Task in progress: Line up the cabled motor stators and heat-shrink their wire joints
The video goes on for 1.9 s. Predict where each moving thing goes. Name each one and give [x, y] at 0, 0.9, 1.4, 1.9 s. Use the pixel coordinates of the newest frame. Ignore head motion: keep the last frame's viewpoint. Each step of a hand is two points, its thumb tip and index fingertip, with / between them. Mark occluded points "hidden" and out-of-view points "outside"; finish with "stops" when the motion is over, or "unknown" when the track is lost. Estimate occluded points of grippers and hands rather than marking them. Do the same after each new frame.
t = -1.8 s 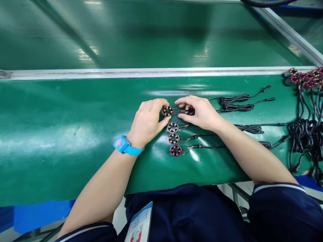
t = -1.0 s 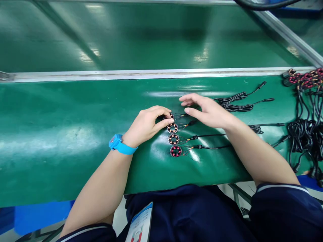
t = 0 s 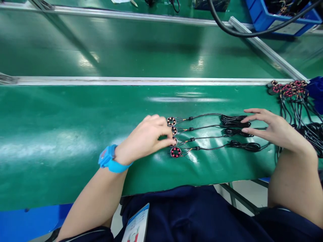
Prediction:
left hand: [176, 144]/[172, 140] [182, 144]/[178, 144] [180, 144]/[176, 145] [144, 117]/[140, 115]
right hand: [244, 130]/[242, 124] [249, 148]/[247, 137] [248, 151]/[245, 139] unknown

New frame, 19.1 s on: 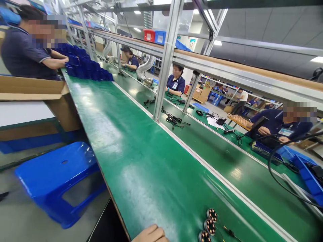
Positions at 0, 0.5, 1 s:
motor stator with black cable: [226, 229] outside outside
motor stator with black cable: [212, 228] outside outside
motor stator with black cable: [204, 237] outside outside

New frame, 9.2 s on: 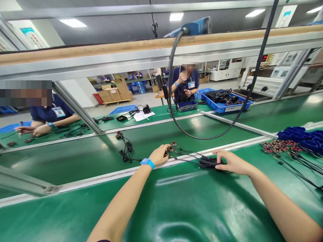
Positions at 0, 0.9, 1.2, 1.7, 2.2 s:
bunch of three cabled stators: [198, 159] [207, 161] [206, 168] [220, 195] [220, 195]
left hand: [166, 156]/[170, 146] [183, 148]/[181, 142] [171, 161]/[174, 154] [185, 206]/[178, 185] [181, 224]/[180, 219]
right hand: [216, 167]/[221, 165] [223, 176]/[221, 169] [227, 181]/[226, 174] [254, 203]/[248, 194] [261, 214]/[257, 212]

